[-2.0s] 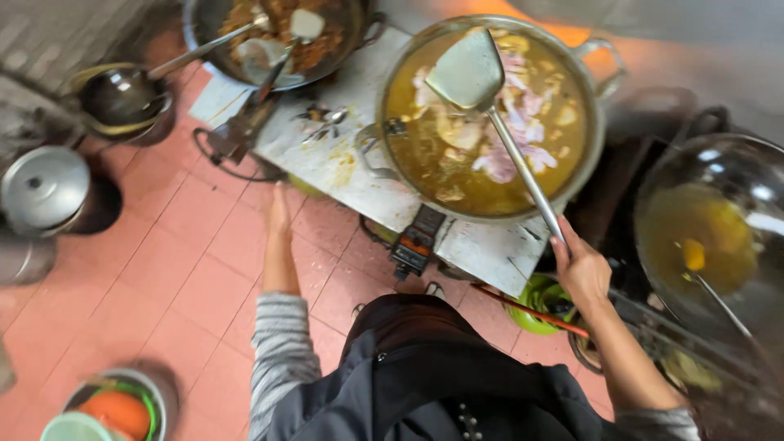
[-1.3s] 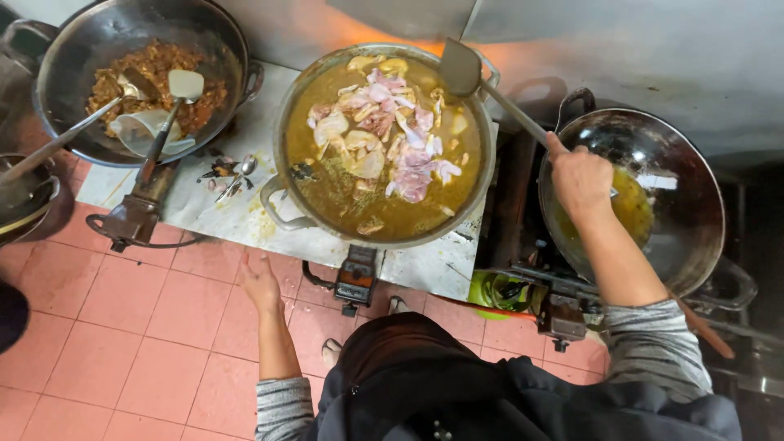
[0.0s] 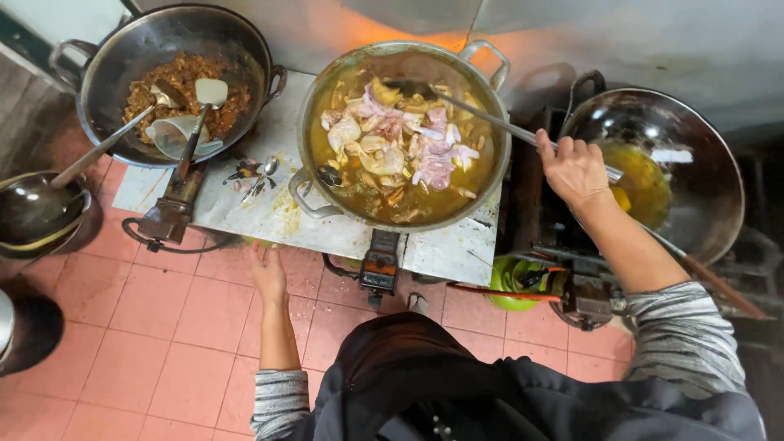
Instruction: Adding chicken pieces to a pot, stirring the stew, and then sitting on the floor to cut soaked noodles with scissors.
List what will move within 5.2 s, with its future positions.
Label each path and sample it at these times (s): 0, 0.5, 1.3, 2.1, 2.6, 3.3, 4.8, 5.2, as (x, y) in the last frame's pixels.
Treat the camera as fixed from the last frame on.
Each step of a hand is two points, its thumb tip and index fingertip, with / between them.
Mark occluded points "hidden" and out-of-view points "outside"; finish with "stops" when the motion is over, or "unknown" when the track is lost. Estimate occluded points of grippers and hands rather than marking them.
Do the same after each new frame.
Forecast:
long metal spatula: (490, 119) (506, 125) (521, 123) (471, 167) (488, 174) (468, 152) (436, 164) (482, 155)
left hand: (274, 245)/(260, 236) (265, 251)/(251, 243) (276, 253)/(266, 247) (286, 238)/(274, 234) (262, 243)/(251, 237) (269, 241)/(260, 232) (286, 235)/(275, 225) (288, 234)/(277, 223)
right hand: (554, 155)/(544, 133) (579, 163)/(572, 140) (568, 124)/(583, 112) (486, 183)/(494, 180) (505, 201)/(516, 199) (518, 183)/(524, 181) (467, 191)/(472, 189) (535, 198)/(520, 166)

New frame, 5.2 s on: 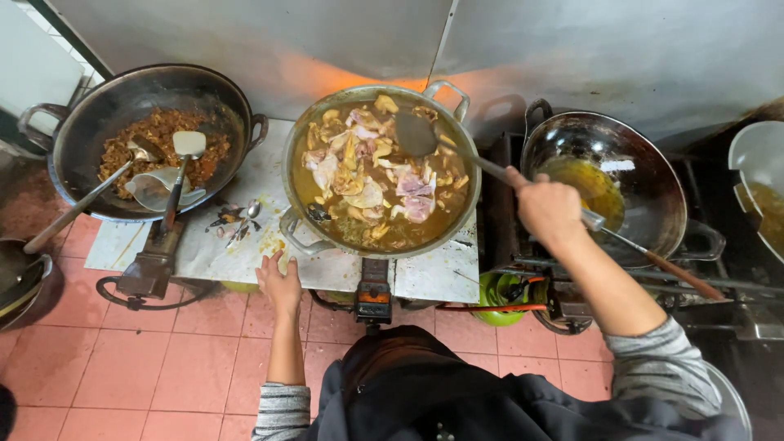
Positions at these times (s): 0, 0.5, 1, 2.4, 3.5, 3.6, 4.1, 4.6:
long metal spatula: (478, 160) (447, 179) (442, 185) (471, 178) (460, 200) (462, 197) (476, 154) (508, 123)
right hand: (530, 192)/(513, 166) (498, 214)/(488, 198) (487, 215)/(476, 200) (532, 226)/(513, 204) (498, 226)/(490, 211) (507, 228)/(500, 212) (522, 201)/(512, 179) (552, 152)/(539, 135)

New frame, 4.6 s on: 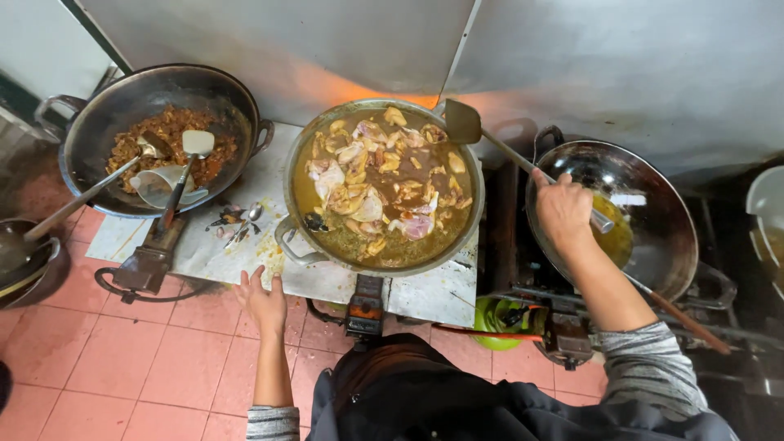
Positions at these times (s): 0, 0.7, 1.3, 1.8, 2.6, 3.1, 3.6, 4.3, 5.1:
long metal spatula: (510, 153) (464, 128) (465, 155) (476, 198) (502, 182) (476, 195) (431, 198) (458, 205) (451, 224)
left hand: (277, 277)/(262, 266) (276, 286)/(258, 279) (268, 290)/(252, 278) (258, 302)/(244, 287) (262, 304)/(247, 293) (264, 302)/(248, 294) (263, 306)/(245, 296) (247, 308)/(232, 298) (227, 306)/(214, 291)
right hand: (551, 187)/(540, 169) (490, 141)/(504, 138) (500, 176)/(511, 170) (528, 231)/(528, 214) (533, 175)/(536, 173) (491, 206)/(506, 203) (441, 213)/(457, 219) (478, 231)/(490, 228) (492, 261)/(500, 250)

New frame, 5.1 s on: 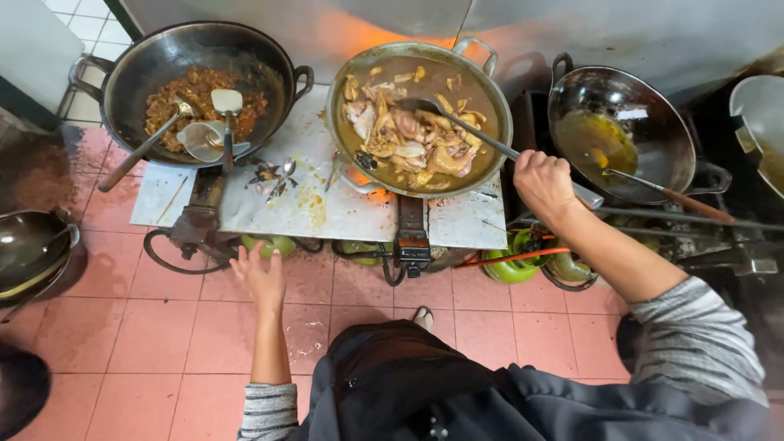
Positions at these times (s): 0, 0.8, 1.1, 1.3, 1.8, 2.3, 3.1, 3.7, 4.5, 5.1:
long metal spatula: (488, 140) (418, 152) (401, 148) (402, 145) (428, 120) (444, 81) (450, 111) (460, 152) (430, 142) (451, 165)
left hand: (277, 253)/(262, 242) (272, 262)/(257, 252) (270, 265)/(254, 255) (269, 266)/(253, 257) (270, 269)/(254, 257) (296, 260)/(277, 251) (371, 231)/(351, 222) (415, 241)/(400, 224) (408, 239)/(395, 222) (418, 252)/(405, 234)
right hand: (530, 167)/(537, 155) (449, 159)/(444, 145) (424, 167)/(422, 153) (421, 166)/(418, 147) (466, 129)/(460, 117) (471, 94)/(461, 75) (489, 139)/(474, 114) (505, 200)/(498, 174) (462, 170)/(457, 152) (495, 211)/(489, 187)

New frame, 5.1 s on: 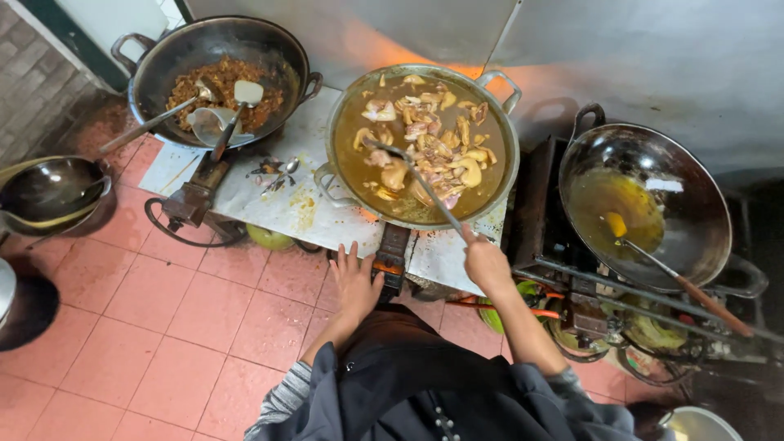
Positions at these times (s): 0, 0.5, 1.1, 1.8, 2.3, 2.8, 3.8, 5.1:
long metal spatula: (432, 195) (459, 132) (452, 130) (472, 163) (468, 190) (457, 195) (461, 188) (431, 188)
right hand: (468, 251)/(468, 225) (487, 180)/(479, 149) (474, 164)/(468, 141) (496, 228)/(496, 199) (494, 251)/(493, 226) (482, 255)/(483, 230) (484, 255)/(484, 228) (455, 254)/(452, 232)

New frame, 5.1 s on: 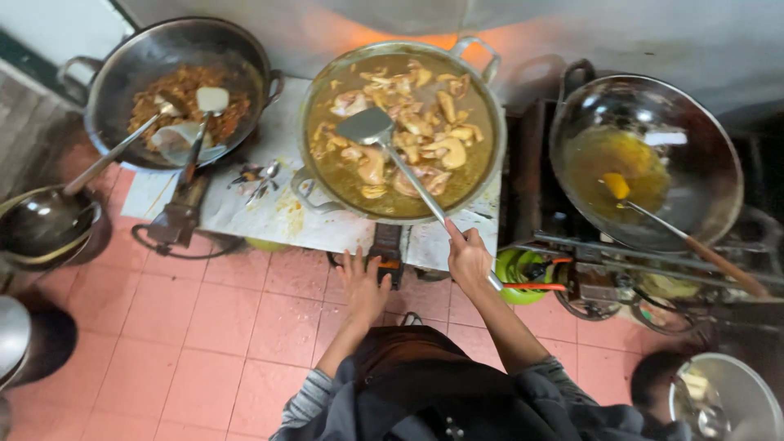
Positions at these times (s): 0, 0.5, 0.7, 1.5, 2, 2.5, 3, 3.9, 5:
long metal spatula: (414, 181) (298, 244) (317, 232) (352, 218) hidden hidden hidden hidden hidden
left hand: (387, 276)/(377, 256) (324, 298)/(314, 279) (296, 306)/(287, 284) (374, 315)/(392, 289) outside outside outside outside outside
right hand: (453, 242)/(446, 220) (372, 285)/(353, 266) (365, 266)/(353, 245) (413, 335)/(424, 312) outside outside outside outside outside

